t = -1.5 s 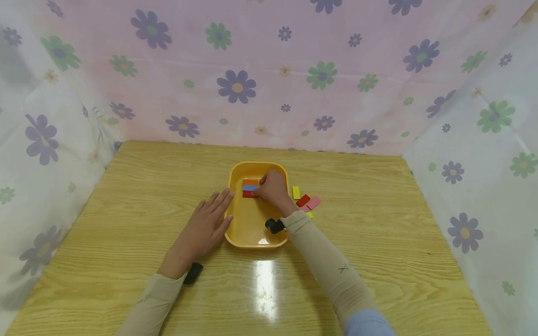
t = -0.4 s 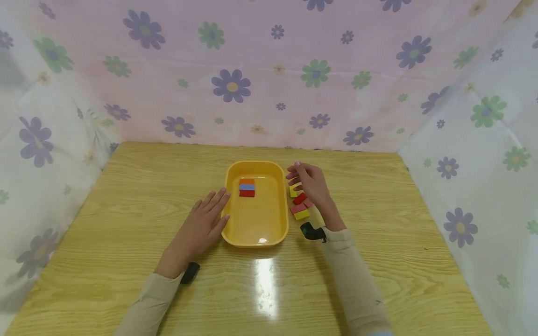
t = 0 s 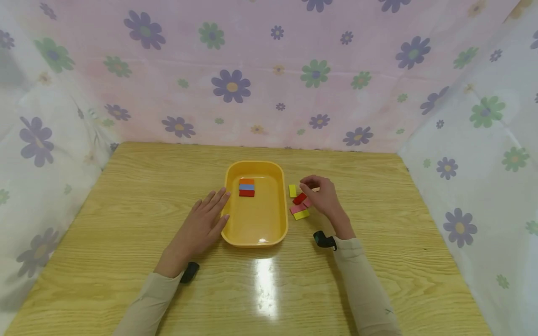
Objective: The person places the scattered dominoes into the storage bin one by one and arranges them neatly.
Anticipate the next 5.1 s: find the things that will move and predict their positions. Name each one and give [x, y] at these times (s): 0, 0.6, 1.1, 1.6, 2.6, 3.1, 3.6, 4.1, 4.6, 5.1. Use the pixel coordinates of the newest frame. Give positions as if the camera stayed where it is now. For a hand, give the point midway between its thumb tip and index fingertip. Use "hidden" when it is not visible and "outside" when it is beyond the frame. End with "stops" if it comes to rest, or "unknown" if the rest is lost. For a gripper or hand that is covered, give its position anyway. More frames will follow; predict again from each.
pink domino: [307, 203] [310, 202] [314, 204] [314, 204] [301, 201] [274, 194] [258, 188] [255, 185] [250, 200] [248, 203]
right hand: [295, 184] [305, 202] [306, 205] [306, 206] [297, 199] [271, 191] [251, 183] [248, 181] [246, 191] [249, 197]

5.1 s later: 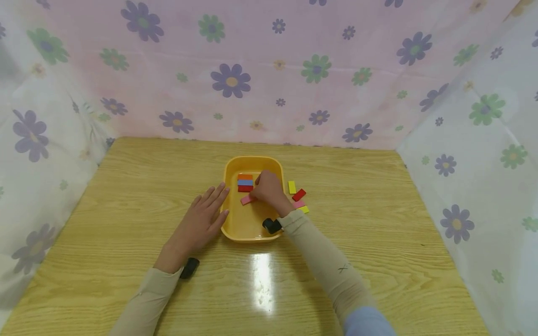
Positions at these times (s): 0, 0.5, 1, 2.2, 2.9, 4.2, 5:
right hand: [249, 194] [249, 191] [249, 190] [260, 163] [294, 195] [297, 214] [300, 212]

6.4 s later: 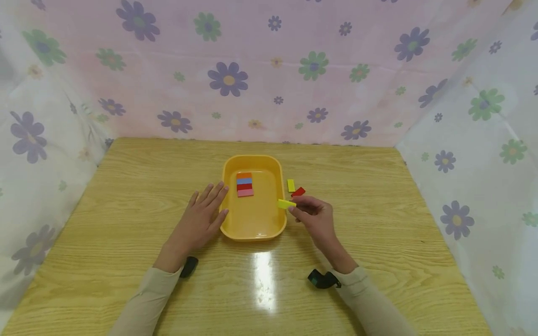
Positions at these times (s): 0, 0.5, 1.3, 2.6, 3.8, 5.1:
yellow domino: [287, 204] [275, 199] [252, 171] [246, 199] stops
right hand: [286, 203] [277, 197] [250, 170] [246, 196] [244, 178] [288, 192]

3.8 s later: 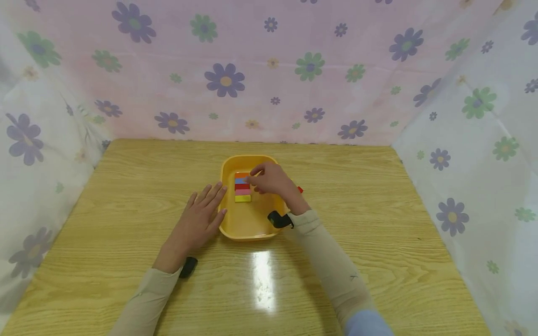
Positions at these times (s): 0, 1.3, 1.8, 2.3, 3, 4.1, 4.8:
right hand: [242, 178] [285, 192] [288, 203] [289, 206] [289, 209] [291, 204] [287, 198]

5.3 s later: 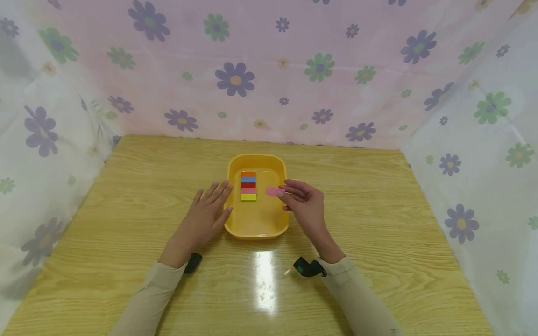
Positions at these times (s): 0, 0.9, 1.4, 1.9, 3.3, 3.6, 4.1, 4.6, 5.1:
pink domino: [275, 192] [249, 189] [254, 207] [250, 204] stops
right hand: [276, 188] [246, 182] [252, 198] [249, 198] [249, 193] [251, 177] [283, 165] [294, 184] [297, 193]

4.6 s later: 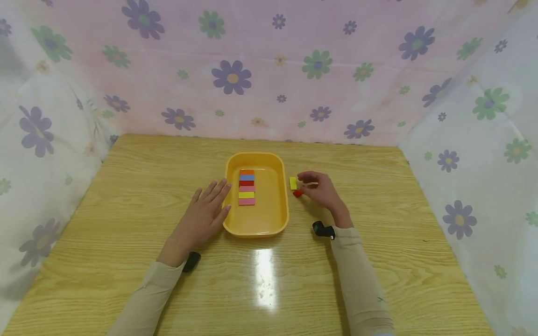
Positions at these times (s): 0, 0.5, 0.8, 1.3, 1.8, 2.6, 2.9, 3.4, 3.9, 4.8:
red domino: [298, 192] [300, 192] [301, 194] [301, 195] [302, 197] [301, 198] [301, 197] [299, 198] [296, 200] [284, 200]
right hand: [292, 182] [296, 192] [297, 195] [297, 196] [297, 197] [298, 197] [298, 197] [296, 197] [297, 197] [286, 196]

